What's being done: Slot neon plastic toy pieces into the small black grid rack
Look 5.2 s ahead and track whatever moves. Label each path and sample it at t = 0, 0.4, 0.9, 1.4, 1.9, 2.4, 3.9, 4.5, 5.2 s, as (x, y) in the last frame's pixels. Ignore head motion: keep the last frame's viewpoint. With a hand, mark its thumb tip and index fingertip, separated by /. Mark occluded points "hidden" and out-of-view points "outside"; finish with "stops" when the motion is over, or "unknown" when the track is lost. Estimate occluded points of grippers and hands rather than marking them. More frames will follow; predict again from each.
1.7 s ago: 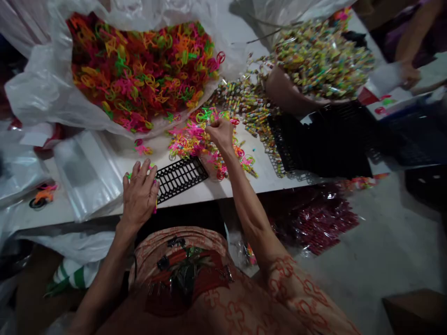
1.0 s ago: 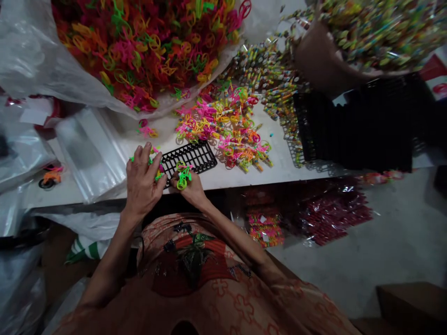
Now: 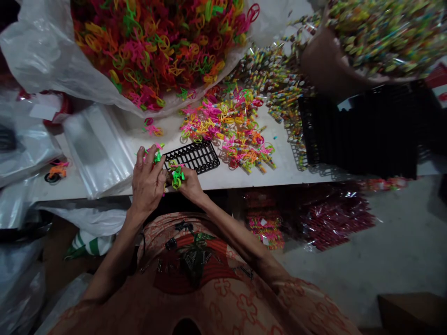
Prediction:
green plastic toy bicycle: (177, 177) (167, 174) (169, 183) (169, 183) (169, 183) (169, 183) hidden hidden hidden
pink plastic toy bicycle: hidden hidden hidden (195, 146) (173, 153) (163, 150) hidden hidden hidden
pink plastic toy bicycle: hidden hidden hidden hidden hidden hidden (177, 178) (168, 183) (168, 183)
left hand: (164, 170)/(168, 155) (170, 171)/(170, 155) (171, 166)/(166, 142) (167, 164)/(168, 144) (168, 163)/(166, 143) (169, 163)/(170, 146) (171, 169)/(171, 149) (173, 168)/(172, 140) (169, 161)/(169, 141)
right hand: (170, 178)/(173, 182) (173, 183)/(168, 182) (224, 129)/(218, 128) (199, 150)/(198, 150) (168, 160)/(168, 160) (198, 128)/(192, 126) (174, 182)/(169, 178) (246, 141)/(239, 143) (182, 158)/(189, 155)

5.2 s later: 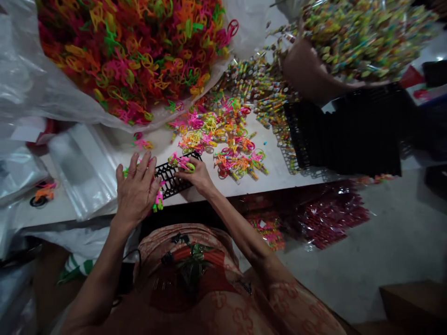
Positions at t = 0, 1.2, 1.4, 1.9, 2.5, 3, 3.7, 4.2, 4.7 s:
orange plastic toy bicycle: hidden hidden hidden (216, 162) (177, 186) (172, 191) (172, 191) (168, 192) (163, 200)
left hand: (158, 177)/(158, 157) (160, 179)/(159, 153) (162, 180)/(162, 153) (163, 177)/(163, 156) (162, 176)/(163, 156) (170, 181)/(164, 154) (169, 183)/(165, 155) (167, 180)/(167, 156) (172, 182)/(167, 156)
right hand: (172, 173)/(180, 168) (251, 176)/(247, 176) (237, 173)/(233, 170) (226, 165)/(223, 164) (174, 190)/(175, 191) (169, 193)/(168, 191) (171, 192)/(168, 192) (167, 192)/(166, 189) (176, 194)/(172, 189)

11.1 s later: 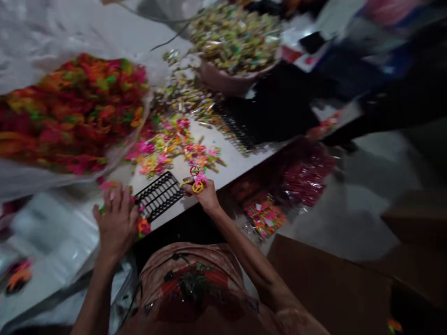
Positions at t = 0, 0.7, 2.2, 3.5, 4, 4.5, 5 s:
pink toy bicycle with yellow wheel: (198, 180) (141, 196) hidden hidden hidden hidden hidden
pink and lime toy bicycle: hidden hidden hidden (143, 190) (151, 188) (138, 205) (150, 203)
left hand: (131, 209)/(124, 187) (137, 205)/(131, 187) (136, 199)/(132, 180) (131, 205)/(132, 186) (119, 205)/(122, 193) (132, 206)/(136, 194) (145, 205)/(145, 187)
right hand: (182, 183)/(184, 184) (142, 197)/(144, 198) (174, 158)/(169, 158) (140, 205)/(145, 199) (152, 198)/(155, 195) (141, 213)/(146, 210) (149, 206)/(149, 207)

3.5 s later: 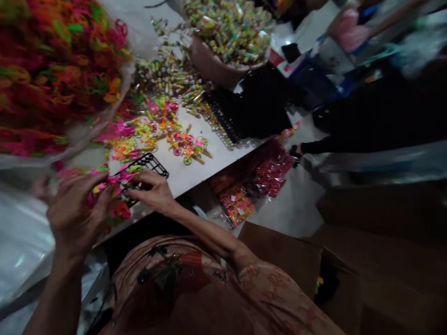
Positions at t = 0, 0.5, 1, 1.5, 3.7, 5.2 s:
pink and lime toy bicycle: (124, 177) (133, 174) (119, 193) (130, 193) (124, 213) hidden
pink toy bicycle with green wheel: hidden hidden (186, 145) (186, 145) (201, 141) (130, 201)
left hand: (108, 194)/(110, 172) (91, 195)/(95, 180) (110, 195)/(114, 181) (125, 195)/(125, 174) (118, 195)/(112, 165) (125, 195)/(130, 181)
right hand: (118, 195)/(124, 188) (132, 187)/(136, 184) (121, 204)/(127, 200) (128, 196)/(128, 198) (212, 148)/(208, 147) (136, 202)/(130, 198)

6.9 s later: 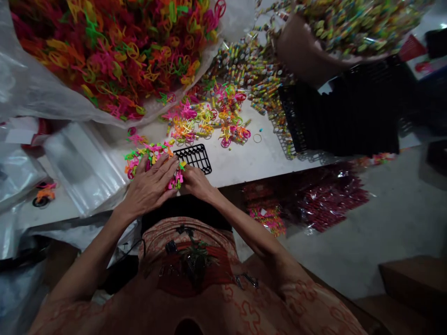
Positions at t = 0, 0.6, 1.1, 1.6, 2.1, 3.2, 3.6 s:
yellow plastic toy bicycle: hidden hidden hidden hidden hidden (187, 140) (181, 148)
left hand: (176, 186)/(181, 160) (172, 172)/(178, 160) (171, 165)/(175, 163) (177, 175)/(185, 167) (175, 173)/(187, 163) (168, 156)/(178, 141) (169, 155)/(177, 142)
right hand: (181, 179)/(176, 180) (190, 173)/(182, 164) (184, 166)/(173, 170) (183, 179)/(178, 176) (188, 169)/(185, 166) (180, 150)/(187, 147) (180, 153)/(179, 153)

